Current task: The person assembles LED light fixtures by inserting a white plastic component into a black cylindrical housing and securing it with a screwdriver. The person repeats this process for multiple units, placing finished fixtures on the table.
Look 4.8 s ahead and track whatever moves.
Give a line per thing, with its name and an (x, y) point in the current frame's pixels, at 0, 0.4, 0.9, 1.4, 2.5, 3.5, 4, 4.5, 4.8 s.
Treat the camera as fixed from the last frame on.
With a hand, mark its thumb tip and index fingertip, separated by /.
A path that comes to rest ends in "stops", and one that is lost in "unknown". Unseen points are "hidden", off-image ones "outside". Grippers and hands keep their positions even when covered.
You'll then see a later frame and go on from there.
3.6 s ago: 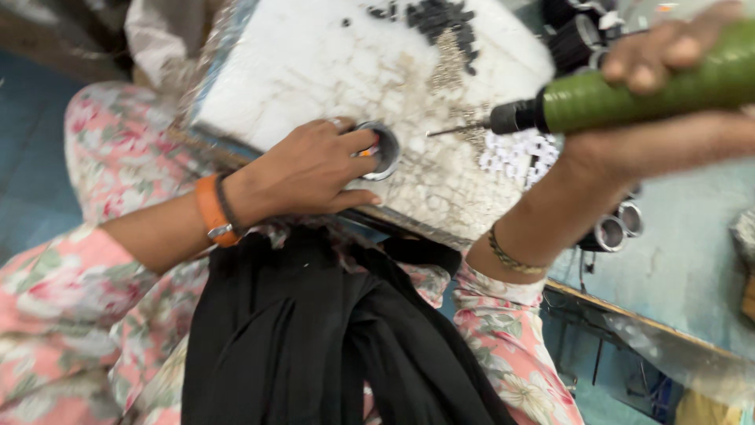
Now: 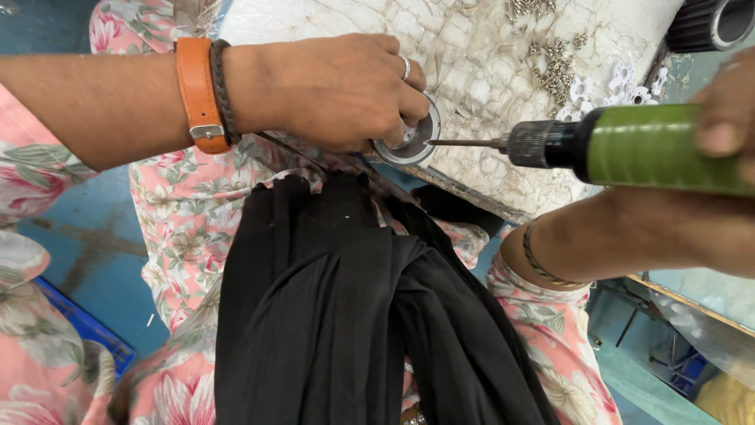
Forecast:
green electric screwdriver: (643, 146) (621, 144) (599, 138) (586, 142) (607, 134) (659, 96) (658, 85) hidden hidden
black cylindrical LED housing: (405, 129) (408, 130) (408, 126) (405, 126) (427, 114) (426, 131) (421, 126) (448, 133) (486, 185)
left hand: (365, 143)/(373, 137) (368, 149)/(376, 138) (368, 144)/(375, 136) (367, 142)/(372, 135) (414, 156)/(448, 66) (411, 159)/(456, 98) (408, 158)/(456, 99) (442, 180)/(480, 95) (477, 224)/(532, 140)
right hand: outside outside/(746, 141) outside/(710, 140) outside/(686, 147) outside/(697, 139) outside/(725, 49) outside/(706, 48) unknown

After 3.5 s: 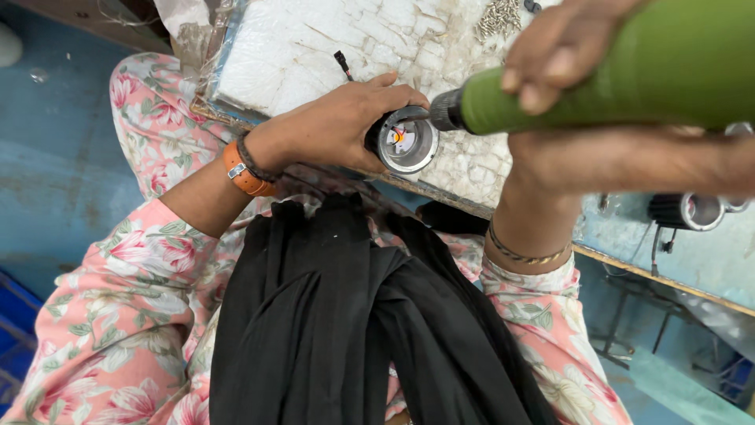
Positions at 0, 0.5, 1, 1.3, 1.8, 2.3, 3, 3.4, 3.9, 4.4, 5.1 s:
black cylindrical LED housing: (403, 139) (399, 135) (418, 138) (461, 181) (465, 174) (462, 174) (448, 166) (452, 166) (454, 162) (450, 173) (445, 176)
left hand: (394, 167)/(426, 106) (392, 165)/(426, 106) (421, 182)/(441, 100) (453, 218)/(480, 134) (445, 215)/(459, 182) (442, 213)/(446, 159) (431, 209)/(437, 146) (428, 212)/(417, 161) (433, 210)/(424, 154) (430, 210)/(414, 171) (418, 207)/(408, 173)

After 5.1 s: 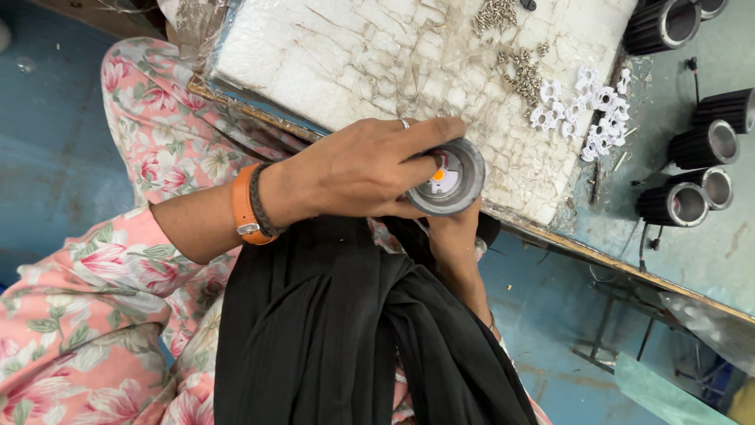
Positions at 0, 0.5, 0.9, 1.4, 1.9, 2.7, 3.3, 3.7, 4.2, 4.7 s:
black cylindrical LED housing: (445, 176) (419, 167) (420, 162) (420, 165) (418, 164) (454, 206) (436, 191) (411, 175) (419, 140) (427, 139)
left hand: (418, 207)/(409, 171) (398, 190)/(401, 162) (401, 194)/(406, 164) (401, 191)/(411, 153) (398, 194)/(403, 156) (439, 247)/(433, 186) (430, 230)/(433, 172) (411, 199)/(431, 139) (441, 180)/(433, 114) (413, 177)/(438, 120)
right hand: (422, 190)/(435, 165) (434, 187)/(432, 164) (417, 184)/(424, 151) (391, 196)/(424, 148) (427, 198)/(468, 166) (434, 206)/(465, 174) (476, 191)/(460, 179) (455, 166)/(460, 173) (436, 177)/(454, 184) (426, 196)/(431, 201)

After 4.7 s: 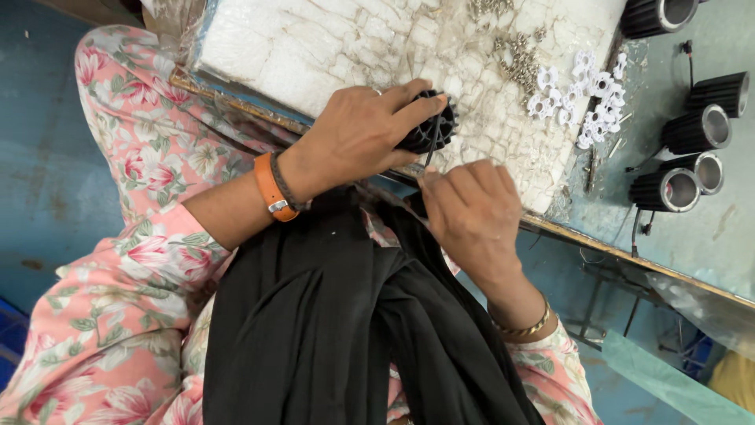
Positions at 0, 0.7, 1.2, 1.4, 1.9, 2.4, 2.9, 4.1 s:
small black plastic cable clamp: hidden hidden outside outside outside (444, 109) (441, 108) (456, 85)
left hand: (411, 161)/(437, 101) (409, 164)/(433, 136) (410, 159)/(429, 132) (409, 159)/(430, 132) (417, 156)/(432, 135) (419, 151)/(432, 135) (427, 119)/(436, 104) (441, 108)/(436, 102)
right hand: (426, 179)/(431, 184) (408, 208)/(418, 185) (577, 69)/(577, 62) (561, 28)/(561, 23) (540, 11)/(546, 10) (448, 123)/(447, 118) (457, 130)/(438, 120) outside

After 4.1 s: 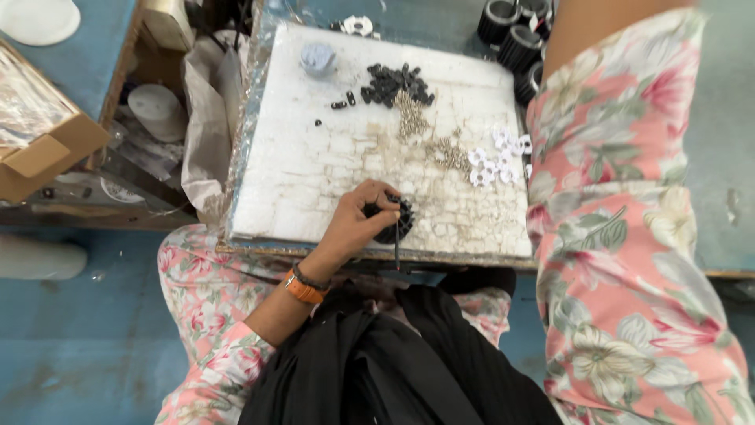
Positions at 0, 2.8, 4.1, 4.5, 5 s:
green electric screwdriver: hidden (494, 60) (509, 118) (514, 117) (507, 119)
right hand: (491, 60)/(473, 68) (609, 27)/(517, 22) (599, 48)/(563, 73) (592, 58)/(567, 82) (596, 50)/(563, 77)

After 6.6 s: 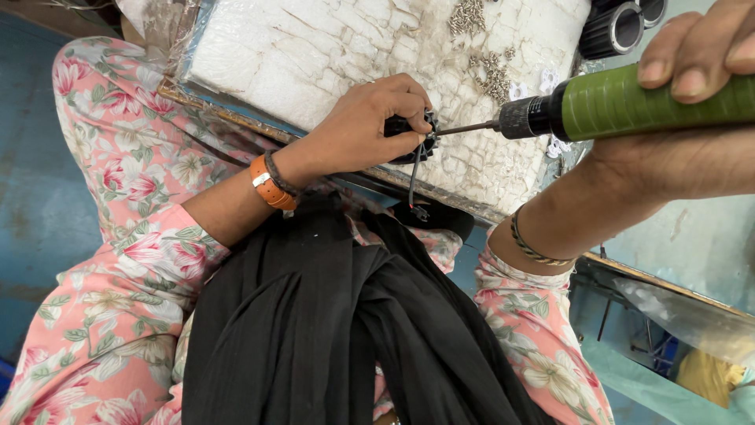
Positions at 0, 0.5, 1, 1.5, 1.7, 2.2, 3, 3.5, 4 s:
green electric screwdriver: (619, 103) (598, 108) (598, 99) (674, 69) outside outside (637, 54) (648, 52) hidden
left hand: (419, 136)/(414, 132) (419, 135)/(414, 131) (419, 136)/(412, 131) (412, 154)/(417, 130) (402, 170)/(424, 132) (419, 118)/(421, 79) (419, 101)/(421, 85) (424, 106)/(418, 103) (411, 152)/(397, 147)
right hand: outside/(732, 76) outside/(696, 82) outside/(694, 55) outside outside outside outside outside unknown

